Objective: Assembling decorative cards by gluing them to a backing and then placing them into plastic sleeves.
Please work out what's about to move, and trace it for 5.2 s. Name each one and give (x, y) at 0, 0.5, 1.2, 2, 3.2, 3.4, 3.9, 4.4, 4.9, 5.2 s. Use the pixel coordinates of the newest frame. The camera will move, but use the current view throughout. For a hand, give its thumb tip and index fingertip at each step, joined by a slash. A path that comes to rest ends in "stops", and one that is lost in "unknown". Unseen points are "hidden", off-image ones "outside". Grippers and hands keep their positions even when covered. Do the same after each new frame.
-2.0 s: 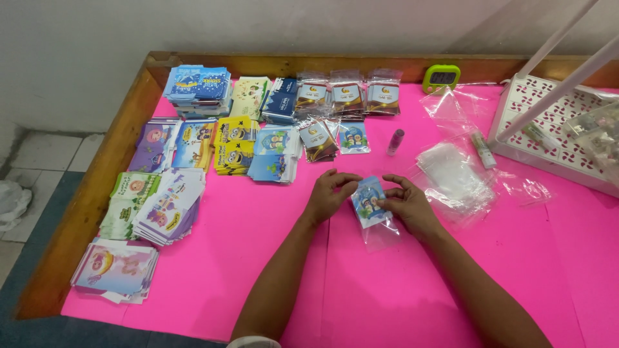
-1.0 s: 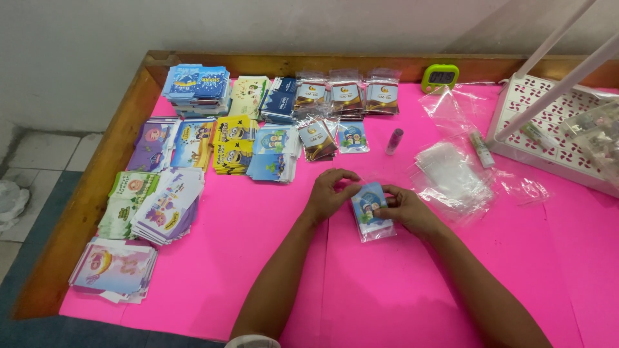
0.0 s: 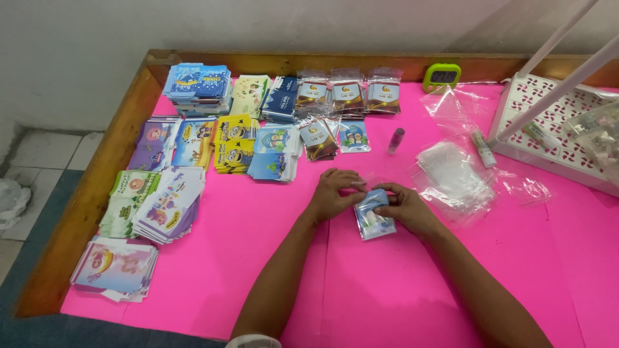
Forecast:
blue cartoon card in clear sleeve: (374, 215) (366, 198) (361, 139) (355, 137) stops
blue cartoon card with white back: (271, 153) (271, 153) (271, 153) (271, 153) (276, 147) (277, 146) (339, 147) (366, 194) (364, 197) (370, 203)
purple glue stick: (396, 140) (396, 140) (396, 140) (396, 140) (396, 140) (396, 140) (398, 140) (407, 148) (400, 179) (417, 176)
left hand: (366, 196)/(365, 190) (355, 178)/(356, 174) (342, 165)/(332, 144) (343, 165)/(335, 145) (292, 160)/(293, 153) (294, 161)/(297, 158) (336, 169)/(344, 164) (344, 176)/(344, 163) (342, 176)/(345, 162) (347, 179)/(350, 160)
right hand: (374, 213)/(371, 187) (379, 207)/(379, 180) (369, 163)/(367, 146) (365, 156)/(361, 148) (382, 172)/(389, 152) (390, 163)/(420, 138) (388, 150)/(412, 129) (398, 155)/(410, 143) (410, 188)/(417, 176) (427, 178)/(443, 169)

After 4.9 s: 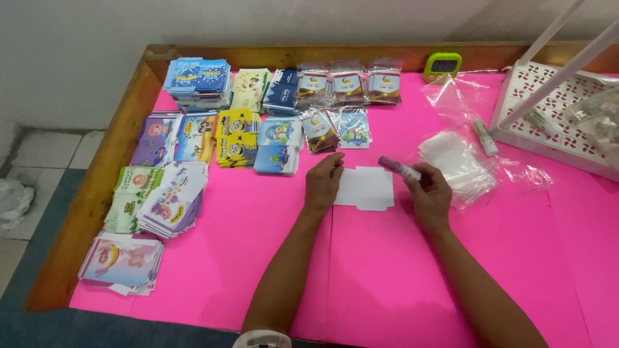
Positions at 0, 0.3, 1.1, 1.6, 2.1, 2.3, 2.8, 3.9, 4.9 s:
blue cartoon card with white back: (364, 188) (370, 193) (374, 200) stops
purple glue stick: (399, 169) (415, 166) (394, 167) (387, 171) (384, 172) (392, 175) (412, 178) (403, 207) (402, 178)
left hand: (342, 167)/(344, 153) (346, 170)/(349, 152) (353, 180)/(359, 155) (353, 182)/(359, 156) (353, 180)/(359, 156) (353, 180)/(359, 156) (353, 179)/(359, 156) stops
right hand: (409, 178)/(417, 166) (427, 168)/(442, 159) (396, 172)/(400, 155) (395, 174)/(398, 160) (388, 175)/(384, 163) (397, 176)/(394, 165) (412, 183)/(412, 166) (401, 218)/(401, 205) (409, 190)/(407, 177)

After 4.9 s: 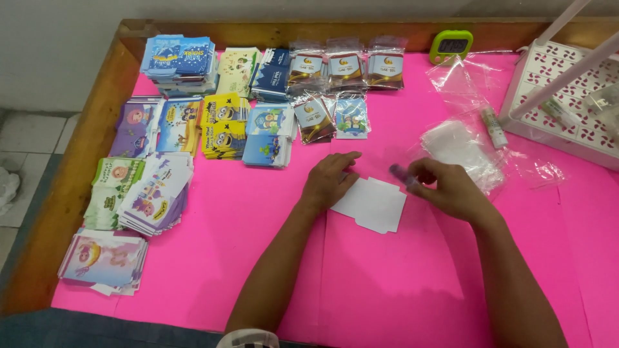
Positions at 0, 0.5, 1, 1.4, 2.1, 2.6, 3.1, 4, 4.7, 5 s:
blue cartoon card with white back: (370, 203) (384, 208) (383, 204) (380, 207) (381, 208) (382, 207) (384, 208) (379, 208) stops
purple glue stick: (403, 177) (405, 157) stops
left hand: (355, 174)/(359, 154) (388, 201)/(388, 176) (379, 194)/(386, 173) (377, 197)/(386, 170) (376, 184)/(371, 189) (377, 187)/(384, 185) (375, 189)/(391, 187) (375, 188)/(386, 188) (377, 187)/(384, 187) (378, 186)/(379, 188)
right hand: (410, 189)/(408, 175) (399, 163)/(411, 155) (412, 172)/(423, 160) (389, 191)/(392, 178) (398, 191)/(394, 190) (415, 196)/(410, 189) (411, 202)/(405, 189) (400, 195)/(394, 188) (395, 213)/(393, 190) (394, 223)/(394, 189)

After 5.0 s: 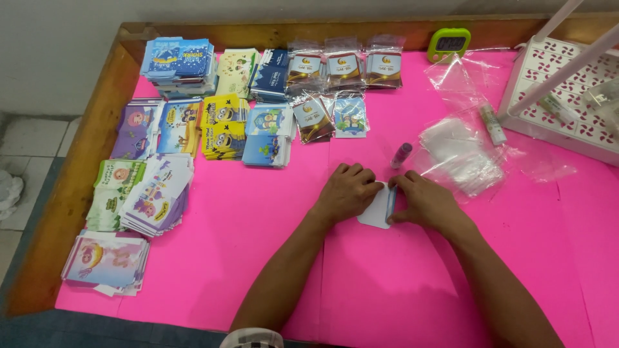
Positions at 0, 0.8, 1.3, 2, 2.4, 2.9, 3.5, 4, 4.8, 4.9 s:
blue cartoon card with white back: (376, 207) (367, 201) (363, 201) (379, 206) stops
left hand: (376, 185)/(377, 187) (356, 180)/(346, 173) (352, 174)/(345, 168) (369, 204)/(380, 192) (372, 207)/(382, 195) (365, 184)/(371, 161) (375, 180)/(371, 146) (364, 204)/(376, 159) (363, 223)/(378, 178) (364, 223)/(376, 176)
right hand: (392, 222)/(392, 188) (393, 223)/(384, 186) (389, 224)/(379, 186) (399, 215)/(389, 183) (385, 195)/(392, 189) (388, 204)/(389, 182) (389, 205)/(384, 186) (389, 205)/(384, 186) stops

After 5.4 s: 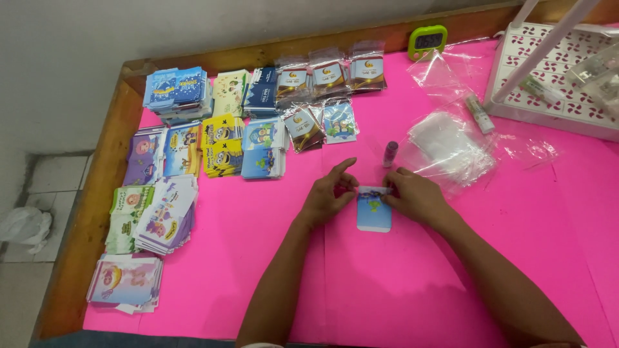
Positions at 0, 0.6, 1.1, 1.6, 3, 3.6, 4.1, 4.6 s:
blue cartoon card with white back: (374, 209) (357, 176) (354, 171) (353, 176) (348, 176) (346, 160) (343, 169) (334, 152)
clear plastic sleeve: hidden (439, 159) (434, 159) (404, 176) (380, 171) (370, 202) (366, 195) (367, 196)
left hand: (352, 194)/(355, 159) (352, 186)/(343, 151) (343, 180)/(335, 148) (352, 177)/(359, 176) (338, 178)/(346, 183) (334, 170)/(345, 158) (344, 176)/(341, 177) (324, 163)/(337, 152)
right hand: (383, 198)/(387, 188) (375, 188)/(373, 192) (417, 177)/(418, 175) (376, 188)/(373, 193) (395, 181)/(384, 175) (373, 198)/(370, 193) (372, 194)/(369, 169) (366, 196)/(370, 178)

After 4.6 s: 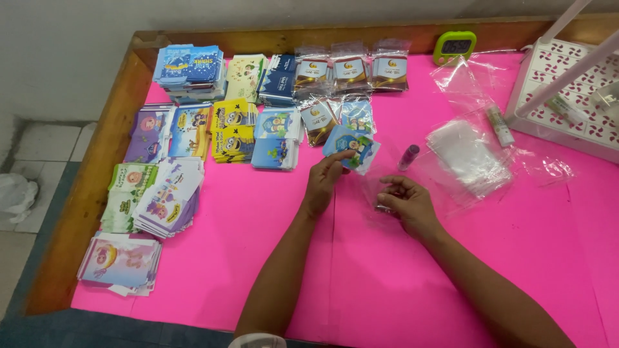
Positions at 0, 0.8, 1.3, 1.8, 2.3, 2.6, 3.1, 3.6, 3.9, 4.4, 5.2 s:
blue cartoon card with white back: (352, 150) (365, 168) (357, 159) (358, 160) (363, 178) (366, 179) (366, 187) (375, 183) (378, 182) (378, 186) (380, 186)
clear plastic sleeve: (381, 198) (387, 203) (370, 204) (368, 200) (380, 198) (381, 203) (382, 209) (365, 195) (370, 188) (372, 188) (376, 188)
left hand: (341, 160)/(355, 150) (364, 181)/(367, 173) (360, 174)/(356, 158) (355, 167)/(352, 145) (353, 166)/(354, 153) (356, 166)/(358, 151) (353, 165)/(359, 160) (360, 169)/(360, 159) (355, 172)/(353, 147) (357, 168)/(361, 169) (362, 176)/(360, 168)
right hand: (378, 197)/(382, 180) (385, 186)/(382, 185) (372, 204)/(373, 195) (378, 194)/(383, 200) (377, 193)/(384, 192) (382, 189)/(390, 176) (382, 194)/(389, 177) (381, 198)/(389, 168) (386, 190)/(398, 165) (389, 186)/(400, 164) (392, 180)/(393, 171)

